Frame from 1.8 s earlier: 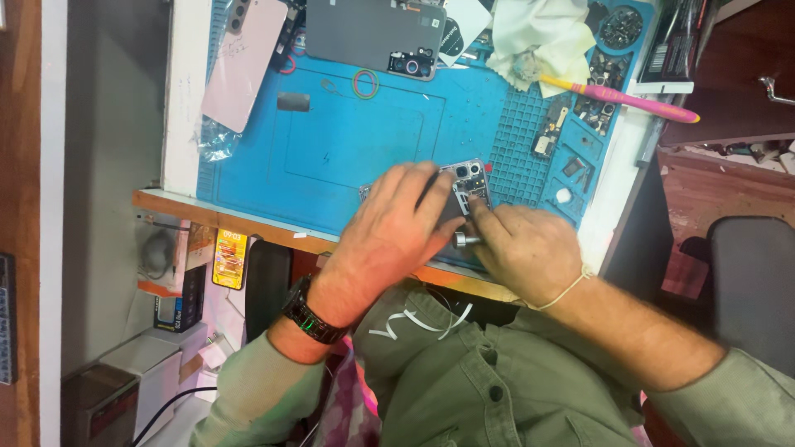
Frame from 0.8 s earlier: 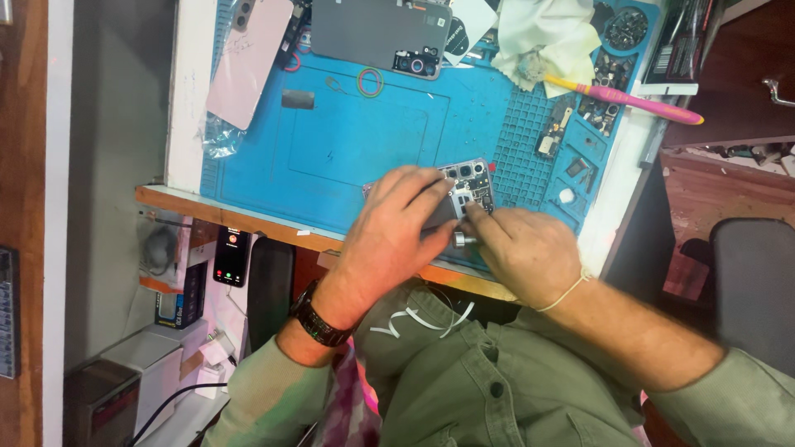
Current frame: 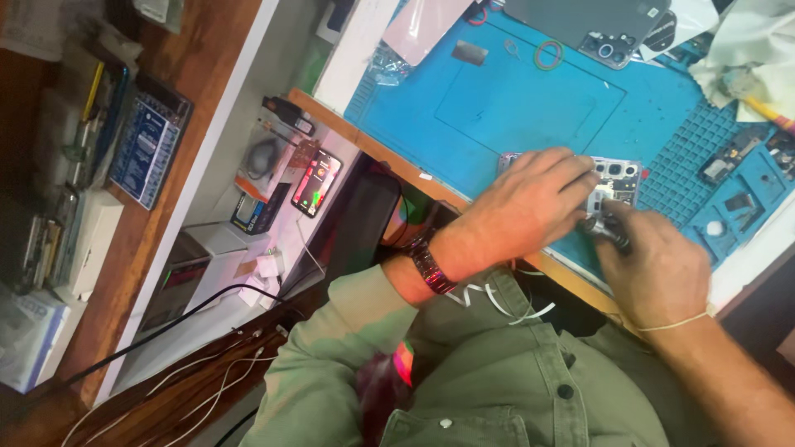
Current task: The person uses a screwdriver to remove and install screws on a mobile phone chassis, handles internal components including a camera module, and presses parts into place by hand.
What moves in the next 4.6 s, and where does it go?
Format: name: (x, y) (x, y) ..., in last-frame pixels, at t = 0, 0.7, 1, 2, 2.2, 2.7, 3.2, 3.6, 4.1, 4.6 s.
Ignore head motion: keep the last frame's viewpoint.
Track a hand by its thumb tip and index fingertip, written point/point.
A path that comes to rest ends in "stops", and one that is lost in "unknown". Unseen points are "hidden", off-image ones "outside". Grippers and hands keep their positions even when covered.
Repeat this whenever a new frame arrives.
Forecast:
grey metal precision screwdriver: (606, 231) (606, 233) (599, 238) (598, 249) (598, 249) (594, 250) (597, 249) (601, 256) (592, 267) (747, 229)
left hand: (576, 220)/(594, 180) (585, 221)/(604, 174) (590, 220)/(610, 172) (585, 223)/(600, 177) (581, 222)/(596, 176) (578, 222)/(595, 179) (585, 214)/(598, 176) (584, 211)/(598, 175) (586, 207)/(595, 176) (578, 212)/(597, 190)
right hand: (595, 234)/(608, 206) (601, 245)/(610, 204) (599, 250)/(609, 205) (597, 255)/(606, 214) (595, 258)/(605, 213) (594, 256)/(598, 214) (597, 258)/(601, 208) (597, 268)/(598, 217) (592, 276)/(596, 218) (771, 207)/(697, 216)

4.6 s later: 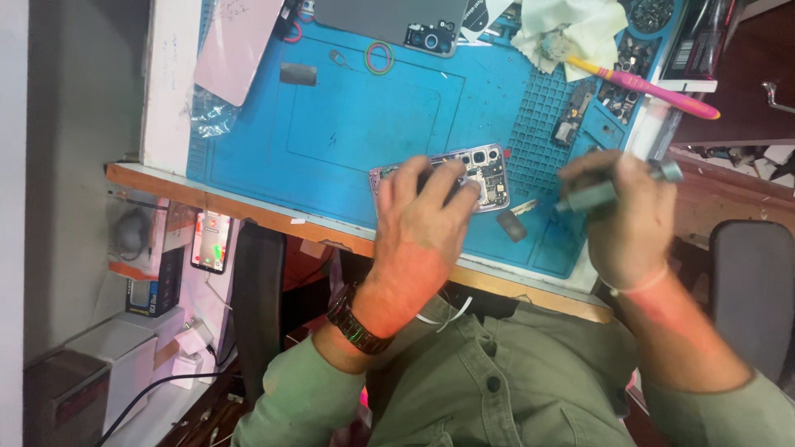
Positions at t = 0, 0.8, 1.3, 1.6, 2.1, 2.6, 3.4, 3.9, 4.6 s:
grey metal precision screwdriver: (611, 190) (541, 205) (537, 212) (525, 220) (530, 216) (591, 182) (593, 164) (568, 171) (567, 164)
left hand: (464, 210)/(474, 185) (467, 214)/(475, 185) (467, 212)/(475, 185) (465, 212)/(474, 187) (467, 213)/(473, 186) (459, 213)/(477, 167) (459, 217)/(474, 175) (477, 221)/(476, 177) (482, 225)/(479, 179)
right hand: (624, 166)/(569, 185) (511, 201)/(511, 174) (506, 203)/(507, 178) (495, 213)/(500, 183) (497, 204)/(499, 182) (550, 176)/(545, 158) (555, 161)/(577, 140) (534, 177)/(539, 153) (537, 173)/(555, 154)

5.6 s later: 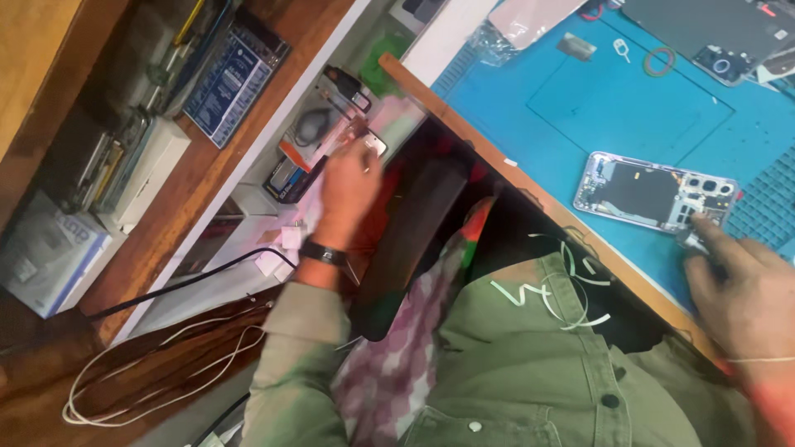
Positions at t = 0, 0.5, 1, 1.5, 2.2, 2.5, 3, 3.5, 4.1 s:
grey metal precision screwdriver: (699, 246) (717, 247) (704, 250) (704, 247) (703, 247) (700, 249) (708, 251) (700, 245) (675, 244)
black smartphone with lit screen: (369, 148) (357, 156) (355, 160) (363, 156) (360, 149) (356, 144) (354, 144) (353, 145) (349, 150)
left hand: (375, 150)/(370, 149) (353, 193)/(337, 176) (363, 187)/(327, 159) (365, 191)/(338, 159) (360, 183)/(335, 153) (355, 178)/(324, 147) (349, 172)/(321, 151) (348, 173)/(316, 156) (555, 240)/(543, 230)
right hand: (694, 254)/(701, 231) (712, 260)/(719, 236) (698, 258)/(705, 230) (700, 256)/(707, 226) (695, 255)/(707, 226) (689, 253)/(701, 230) (697, 259)/(711, 226) (690, 250)/(702, 219) (676, 263)/(685, 213)

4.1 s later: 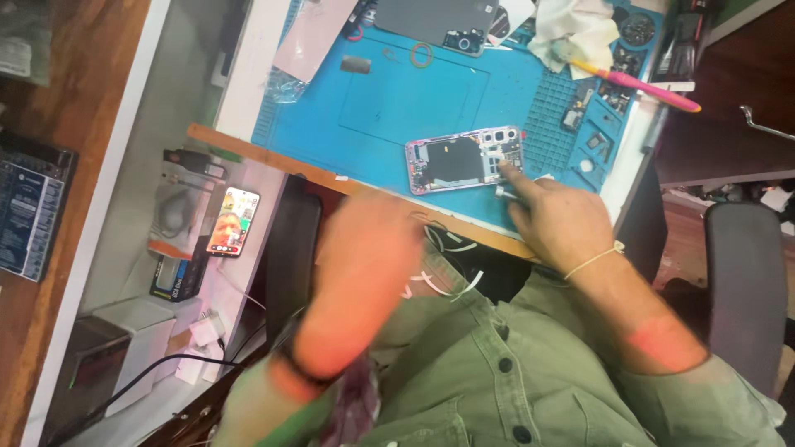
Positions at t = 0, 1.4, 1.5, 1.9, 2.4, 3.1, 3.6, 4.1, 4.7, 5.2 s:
grey metal precision screwdriver: (509, 192) (573, 88) (580, 89) (559, 114) (550, 118) (541, 124) (517, 148) (520, 143) stops
left hand: (409, 228)/(398, 224) (510, 217)/(489, 165) (510, 216)/(487, 164) (510, 218)/(487, 169) (509, 218)/(487, 170) (507, 218)/(488, 169) (504, 218)/(491, 168) (501, 220)/(489, 170) (504, 216)/(492, 166) (504, 218)/(491, 174)
right hand: (516, 207)/(505, 165) (543, 112)/(604, 68) (552, 111)/(617, 67) (537, 135)/(596, 86) (530, 140)/(587, 92) (523, 145)/(574, 98) (516, 162)/(528, 137) (518, 157)/(543, 121) (533, 152)/(543, 128) (530, 152)/(540, 127)

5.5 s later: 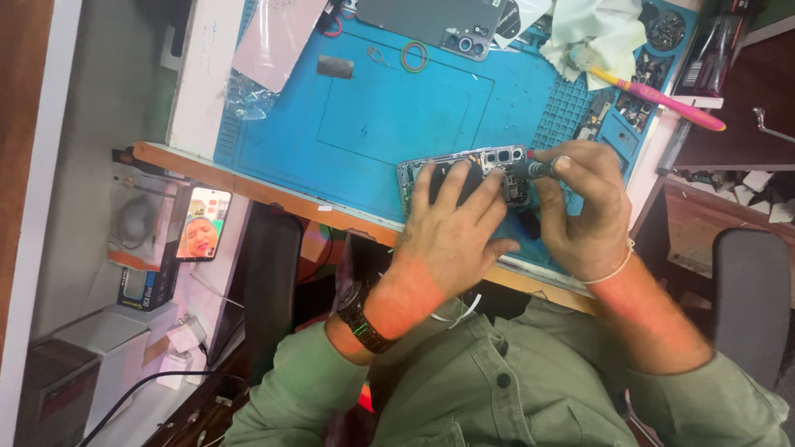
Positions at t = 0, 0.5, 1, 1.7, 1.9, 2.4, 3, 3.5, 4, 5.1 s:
grey metal precision screwdriver: (535, 169) (537, 167) (536, 168) (536, 171) (537, 171) (557, 196) hidden hidden hidden hidden
left hand: (514, 246)/(500, 199) (519, 246)/(501, 193) (516, 247)/(501, 196) (504, 230)/(497, 194) (502, 214)/(497, 192) (489, 185)/(498, 175) (486, 198)/(502, 165) (497, 208)/(501, 172) (494, 213)/(501, 176) (495, 219)/(498, 175)
right hand: (543, 177)/(563, 163) (540, 174)/(569, 157) (538, 176)/(567, 156) (536, 178)/(568, 162) (537, 180)/(569, 162) (551, 203)/(563, 149) (501, 236)/(508, 190) (498, 242)/(506, 193) stops

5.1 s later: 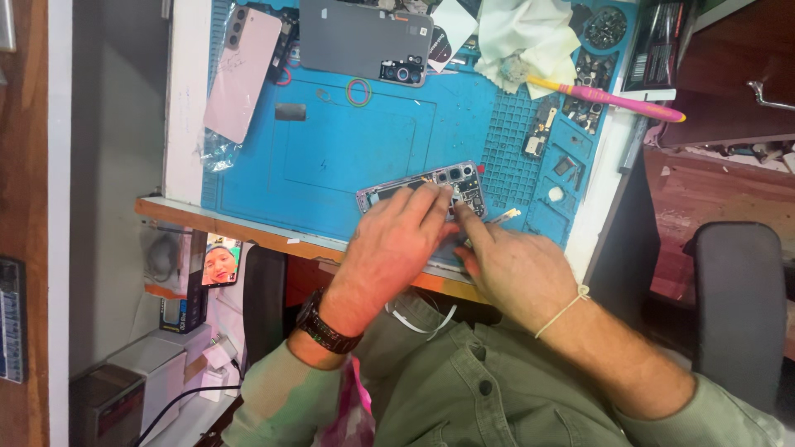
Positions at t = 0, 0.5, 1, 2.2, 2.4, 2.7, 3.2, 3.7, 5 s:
grey metal precision screwdriver: hidden hidden (471, 214) (475, 198) (475, 197) (476, 198) (476, 199) (474, 202) hidden
left hand: (451, 232)/(446, 190) (435, 226)/(441, 199) (422, 203)/(413, 184) (387, 196)/(369, 176) (396, 204)/(380, 182) (383, 185)/(372, 173) (387, 182)/(382, 164) (429, 187)/(414, 167) (437, 181)/(425, 167)
right hand: (461, 255)/(463, 208) (461, 256)/(463, 209) (458, 227)/(460, 198) (458, 205)/(455, 173) (457, 205)/(456, 172) (456, 207)/(456, 174) (459, 206)/(455, 174) (460, 208)/(456, 175) (463, 225)/(453, 183)

